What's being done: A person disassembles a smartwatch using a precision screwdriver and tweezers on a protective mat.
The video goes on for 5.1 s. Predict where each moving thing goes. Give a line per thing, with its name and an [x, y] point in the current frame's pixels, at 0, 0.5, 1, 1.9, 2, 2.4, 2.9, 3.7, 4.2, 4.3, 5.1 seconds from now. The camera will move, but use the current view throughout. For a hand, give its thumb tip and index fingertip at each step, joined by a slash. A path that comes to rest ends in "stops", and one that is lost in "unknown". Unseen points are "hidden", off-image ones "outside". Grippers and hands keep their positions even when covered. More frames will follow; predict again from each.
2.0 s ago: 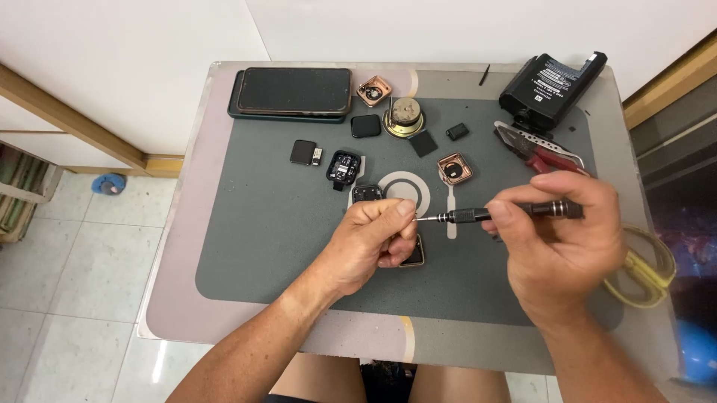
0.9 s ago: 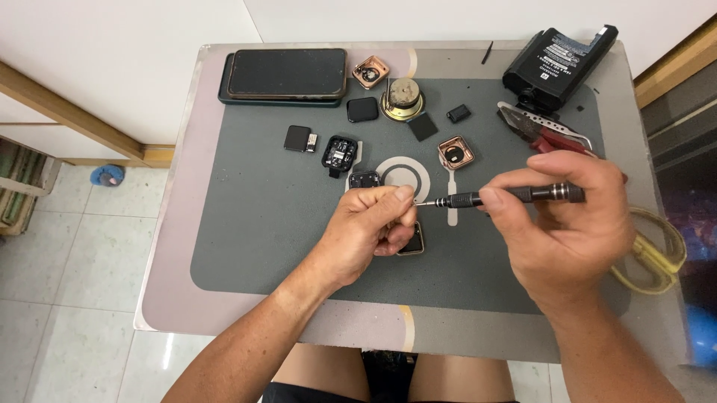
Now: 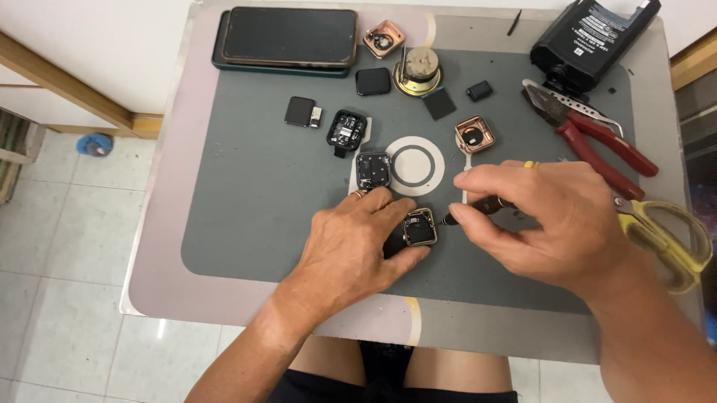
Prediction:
black precision screwdriver: [488, 206] [477, 215] [471, 217] [462, 223] [462, 222] [457, 223] [443, 214] [449, 214] [452, 214] [450, 220] [457, 218]
open gold-rimmed smartwatch body: [419, 227] [417, 227] [419, 227] [417, 227] [417, 228] [418, 228] [416, 228] [417, 231] [419, 237] [423, 241] [426, 240]
left hand: [423, 249]/[411, 207] [420, 249]/[414, 205] [423, 250]/[413, 206] [423, 247]/[412, 206] [422, 247]/[411, 207] [421, 247]/[410, 209] [422, 246]/[410, 206] [422, 243]/[402, 216] [425, 260]/[420, 210] [427, 258]/[414, 223] [424, 256]/[419, 222]
right hand: [458, 194]/[466, 180] [448, 204]/[455, 191] [442, 207]/[448, 197] [438, 213]/[429, 200] [435, 218]/[431, 198] [438, 219]/[425, 200] [421, 209]/[427, 200] [431, 210]/[418, 212] [428, 213]/[422, 193] [439, 223]/[414, 191] [433, 217]/[434, 203]

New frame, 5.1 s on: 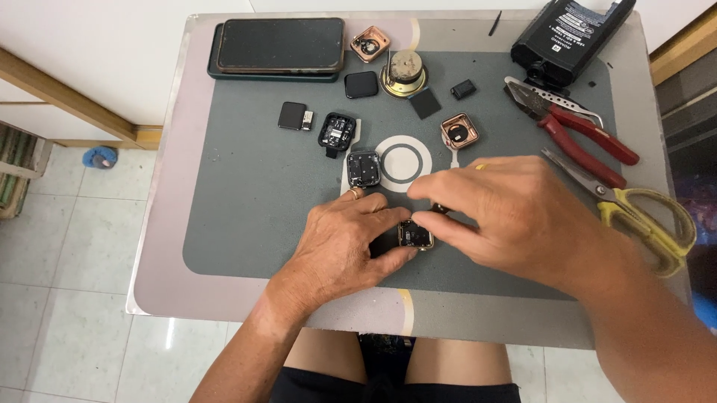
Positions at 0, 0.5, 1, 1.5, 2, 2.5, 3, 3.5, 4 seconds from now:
left hand: [414, 249]/[408, 217] [415, 248]/[390, 233] [413, 251]/[412, 216] [411, 244]/[406, 216] [411, 244]/[409, 212] [410, 244]/[407, 212] [411, 243]/[405, 216] [412, 243]/[408, 213] [411, 244]/[411, 207]
right hand: [417, 209]/[417, 196] [425, 221]/[401, 219] [424, 202]/[405, 192] [419, 200]/[402, 187] [427, 200]/[393, 185] [419, 191]/[400, 184] [420, 195]/[398, 189] [418, 206]/[405, 195] [419, 207]/[391, 192]

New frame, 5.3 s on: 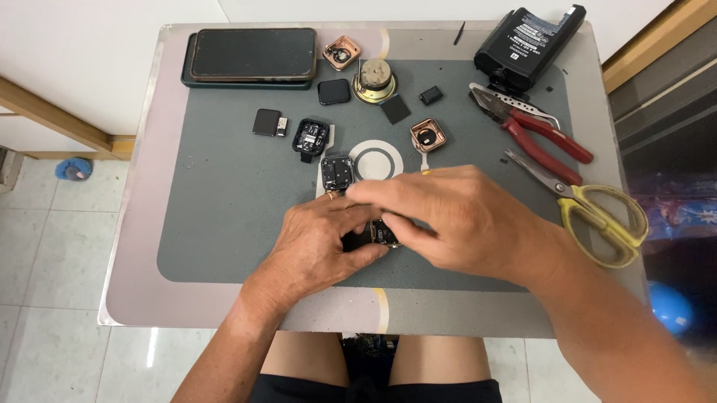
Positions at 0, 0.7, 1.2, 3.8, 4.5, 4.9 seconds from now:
left hand: [384, 248]/[384, 211] [383, 247]/[385, 211] [382, 247]/[383, 216] outside/[363, 392] [397, 247]/[377, 197] [396, 243]/[379, 215]
right hand: [386, 206]/[354, 190] [385, 209]/[353, 188] [383, 199]/[359, 187] [383, 196]/[368, 181] [385, 204]/[396, 210] [390, 200]/[386, 198]

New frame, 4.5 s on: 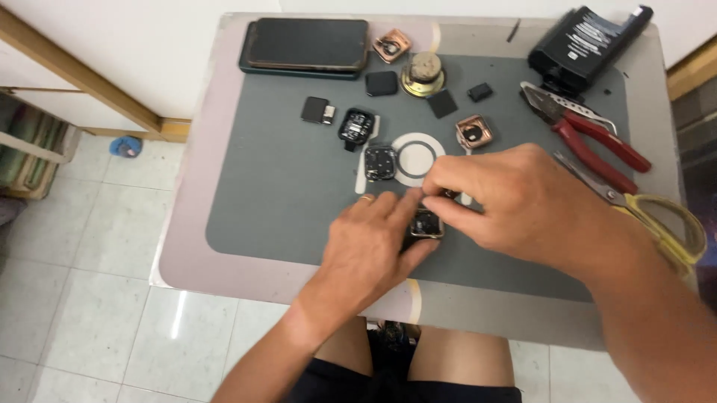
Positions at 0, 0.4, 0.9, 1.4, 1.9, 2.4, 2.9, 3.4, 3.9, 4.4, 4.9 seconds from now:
black precision screwdriver: [450, 194] [450, 190] [458, 198] [454, 201] [452, 201] [456, 207] [449, 204] [443, 202] [435, 201] [436, 204] hidden
open gold-rimmed smartwatch body: [426, 224] [428, 223] [431, 231] [434, 233] [433, 234] [433, 236] [427, 235] [411, 232] stops
left hand: [435, 241]/[419, 190] [435, 237]/[421, 207] [432, 246]/[425, 215] [432, 249]/[430, 218] [432, 246]/[429, 218] [435, 250]/[435, 218] [426, 250]/[430, 221] [409, 249]/[412, 217] [408, 243]/[410, 217] stops
right hand: [432, 194]/[444, 201] [437, 191]/[434, 189] [435, 197]/[437, 190] [444, 204]/[415, 183] [443, 207]/[416, 182] [439, 202]/[420, 179] [444, 216]/[433, 205] [422, 198]/[421, 193] [418, 199]/[403, 188] [423, 206]/[399, 191] [412, 210]/[407, 203]

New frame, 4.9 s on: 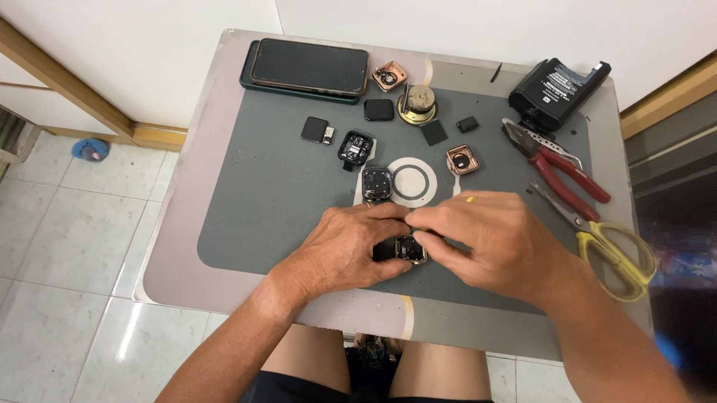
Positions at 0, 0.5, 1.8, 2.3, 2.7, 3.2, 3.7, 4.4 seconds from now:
right hand: [417, 229]/[414, 223] [425, 225]/[410, 215] [421, 218]/[413, 206] [422, 221]/[410, 207] [428, 220]/[406, 204] [425, 207]/[416, 205] [428, 220]/[402, 210] [427, 216]/[406, 202]

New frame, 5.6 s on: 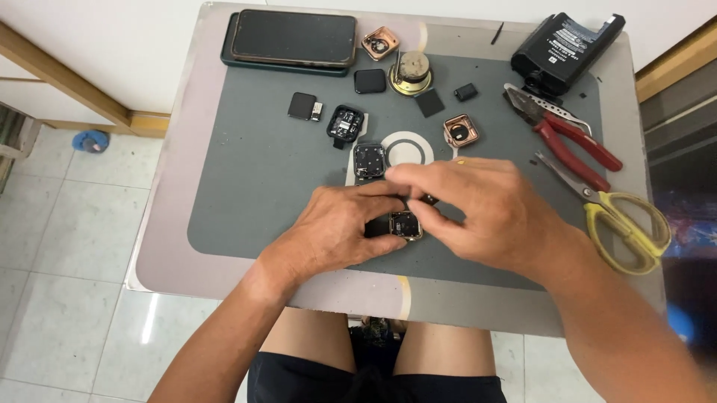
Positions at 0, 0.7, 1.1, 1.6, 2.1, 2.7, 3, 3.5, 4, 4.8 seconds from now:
black precision screwdriver: [429, 199] [433, 197] [428, 203] [438, 193] [440, 190] [441, 190] [443, 187] [433, 201] hidden hidden
right hand: [416, 193]/[396, 179] [413, 190]/[399, 179] [419, 207]/[393, 181] [424, 193]/[405, 173] [420, 194]/[407, 169] [418, 193]/[410, 169] [419, 188]/[410, 166] [420, 193]/[399, 186] [397, 183]/[434, 210] [409, 185]/[391, 180]

